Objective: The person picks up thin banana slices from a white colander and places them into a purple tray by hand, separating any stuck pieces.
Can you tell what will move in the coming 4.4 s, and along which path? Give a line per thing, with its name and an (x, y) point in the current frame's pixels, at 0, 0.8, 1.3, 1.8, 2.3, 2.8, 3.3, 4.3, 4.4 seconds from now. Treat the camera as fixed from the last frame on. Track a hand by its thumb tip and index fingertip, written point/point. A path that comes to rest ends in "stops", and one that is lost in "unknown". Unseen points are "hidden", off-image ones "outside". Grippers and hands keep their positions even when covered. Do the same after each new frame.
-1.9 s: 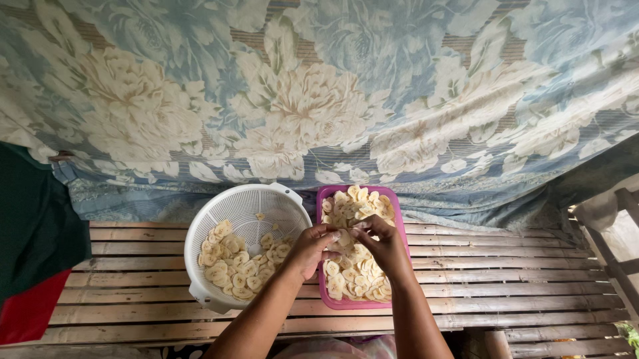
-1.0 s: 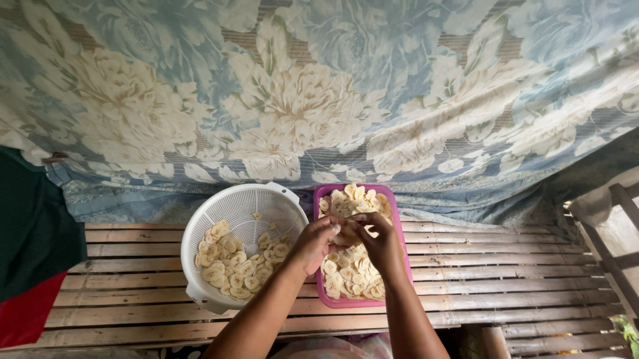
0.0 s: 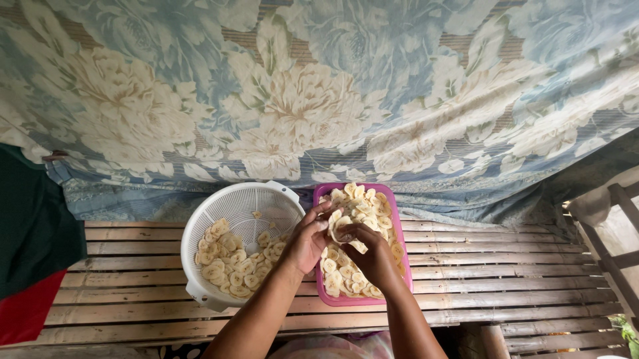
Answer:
clump of banana slices: (338, 226) (333, 226) (340, 223) (337, 208) (349, 201) (364, 207) (347, 214) stops
left hand: (323, 224)/(330, 203) (326, 227)/(331, 209) (330, 215)/(337, 210) (333, 203)/(336, 200) (343, 200)/(347, 196) (367, 209)/(366, 209) (341, 221)/(343, 195) (348, 212)/(347, 198) (349, 212)/(349, 200)
right hand: (341, 248)/(340, 232) (342, 229)/(345, 218) (351, 222)/(352, 214) (371, 208)/(370, 209) (356, 215)/(355, 210) (373, 210)/(376, 211) (378, 218)/(381, 204) (355, 224)/(356, 211) (356, 223)/(358, 211)

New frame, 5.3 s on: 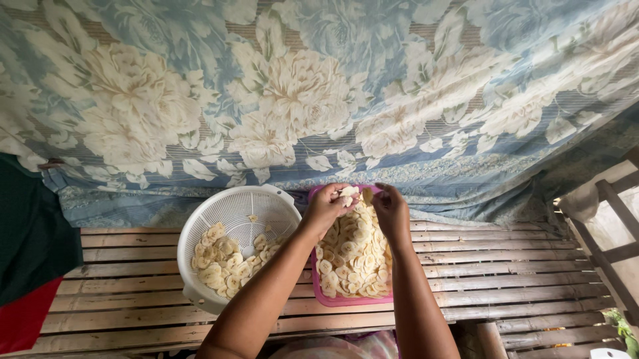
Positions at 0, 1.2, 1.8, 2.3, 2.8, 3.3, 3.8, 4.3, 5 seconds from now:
clump of banana slices: (347, 195) (368, 193) (351, 196) hidden hidden hidden hidden hidden hidden
small handful of banana slices: hidden hidden hidden hidden hidden (292, 257) (279, 234) (306, 227) (308, 220)
left hand: (347, 198)/(350, 188) (365, 192)/(376, 187) (340, 199)/(353, 188) (335, 207)/(346, 198) (265, 218)/(264, 219) (287, 267)/(291, 242) (283, 239)/(284, 225) (306, 232)/(311, 220) (307, 229)/(306, 208)
right hand: (374, 194)/(376, 183) (383, 194)/(384, 193) (361, 223)/(362, 211) (378, 255)/(383, 244) (375, 256)/(375, 251) (307, 263)/(309, 246) (310, 247)/(310, 230) (317, 219)/(316, 215) (316, 210)/(315, 209)

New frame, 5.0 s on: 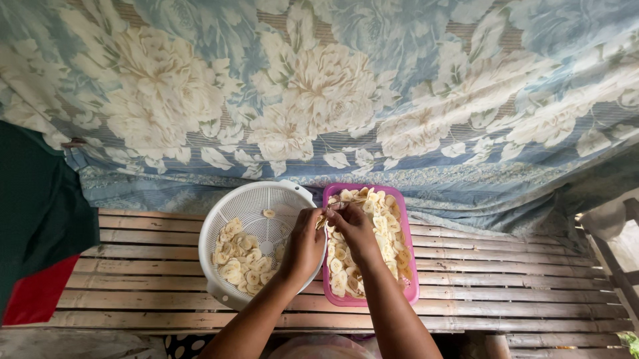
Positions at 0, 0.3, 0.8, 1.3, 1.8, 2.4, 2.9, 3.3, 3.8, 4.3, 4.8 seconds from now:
small handful of banana slices: (321, 221) (327, 215) (340, 218) (350, 220) (349, 215) (351, 210) (354, 203) (348, 201) (353, 198) (358, 198) (353, 191)
left hand: (320, 231)/(320, 210) (327, 227)/(325, 209) (336, 223)/(338, 209) (342, 213)/(352, 205) (342, 213)/(350, 201) (345, 209)/(351, 200) (356, 212)/(355, 197) (347, 208)/(346, 191) (357, 201)/(354, 188) (361, 201)/(364, 192) (352, 194)/(352, 182)
right hand: (330, 213)/(329, 211) (342, 215)/(339, 209) (365, 217)/(362, 212) (359, 225)/(362, 207) (371, 219)/(372, 214) (360, 227)/(357, 216) (364, 215)/(368, 201) (383, 209)/(383, 197) (377, 205)/(378, 200) (366, 209)/(374, 201) (380, 203)/(382, 196)

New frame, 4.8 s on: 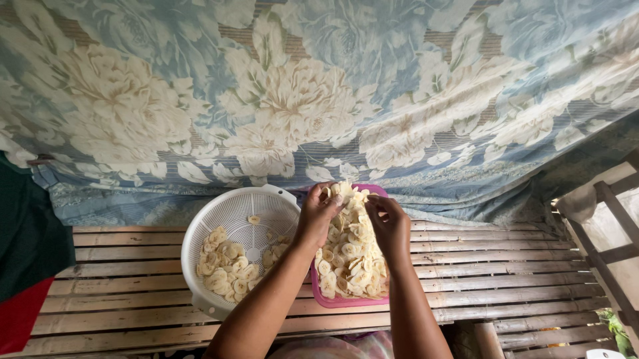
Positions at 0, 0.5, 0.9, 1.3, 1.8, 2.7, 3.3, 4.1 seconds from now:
left hand: (338, 197)/(338, 185) (337, 194)/(335, 191) (340, 196)/(338, 189) (337, 194)/(333, 189) (337, 195)/(337, 190) (344, 203)/(339, 190) (344, 206)/(339, 192) (348, 207)/(344, 195)
right hand: (367, 205)/(369, 197) (358, 196)/(359, 191) (357, 196)/(361, 183) (371, 200)/(367, 188) (369, 193)/(365, 191) (361, 200)/(359, 193) (359, 204)/(360, 197) (376, 201)/(383, 188)

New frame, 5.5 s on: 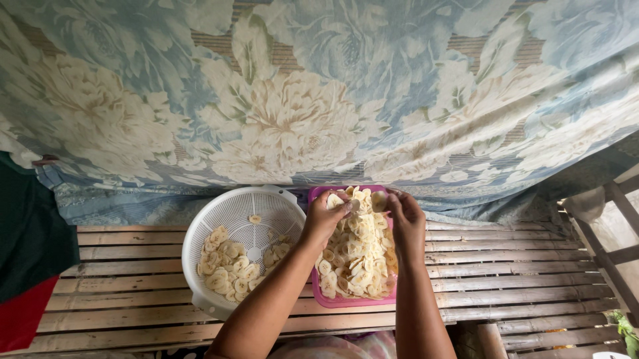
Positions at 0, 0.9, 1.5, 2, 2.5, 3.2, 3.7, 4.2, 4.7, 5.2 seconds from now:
small handful of banana slices: (336, 201) (349, 219) (350, 223) (357, 220) (349, 218) (348, 214) hidden hidden hidden hidden
large handful of banana slices: hidden hidden hidden hidden hidden (218, 247) (218, 247) (226, 246) (233, 245) (252, 237)
left hand: (351, 205)/(348, 198) (347, 207)/(364, 211) (337, 225)/(355, 204) (354, 225)/(357, 213) (346, 212)/(354, 204) (338, 220)/(342, 194) (296, 212)/(298, 201) (229, 266)/(238, 246) (227, 271)/(241, 253) (243, 251)/(250, 239)
right hand: (390, 198)/(386, 191) (354, 219)/(357, 209) (376, 226)/(376, 220) (373, 221)/(372, 216) (364, 219)/(362, 215) (352, 222)/(352, 216) (343, 229)/(341, 224) (291, 299)/(284, 282) (294, 297)/(289, 289) (291, 298)/(286, 291)

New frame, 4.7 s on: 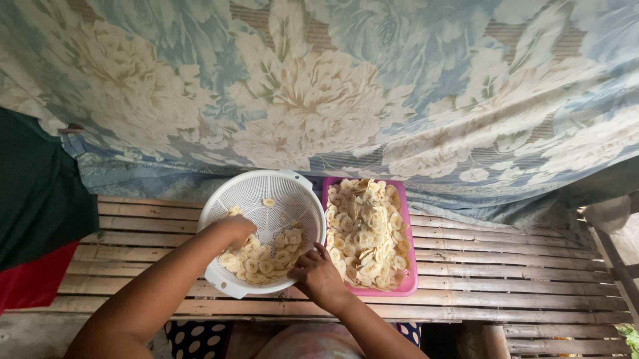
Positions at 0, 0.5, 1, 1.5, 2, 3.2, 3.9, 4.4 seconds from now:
large handful of banana slices: (241, 229) (260, 223) (292, 205) (294, 203) (296, 204) (316, 212) (319, 212) (312, 216)
left hand: (234, 253)/(248, 237) (250, 235)/(257, 224) (287, 218)/(296, 209) (300, 215)/(297, 197) (300, 220)/(299, 201) (322, 227)/(319, 211) (324, 226)/(322, 212) (315, 227)/(315, 213)
right hand: (297, 285)/(293, 277) (295, 286)/(290, 279) (308, 231)/(310, 215) (326, 209)/(324, 205) (321, 207)/(320, 203) (331, 225)/(337, 214) (350, 225)/(353, 213) (364, 218)/(363, 211)

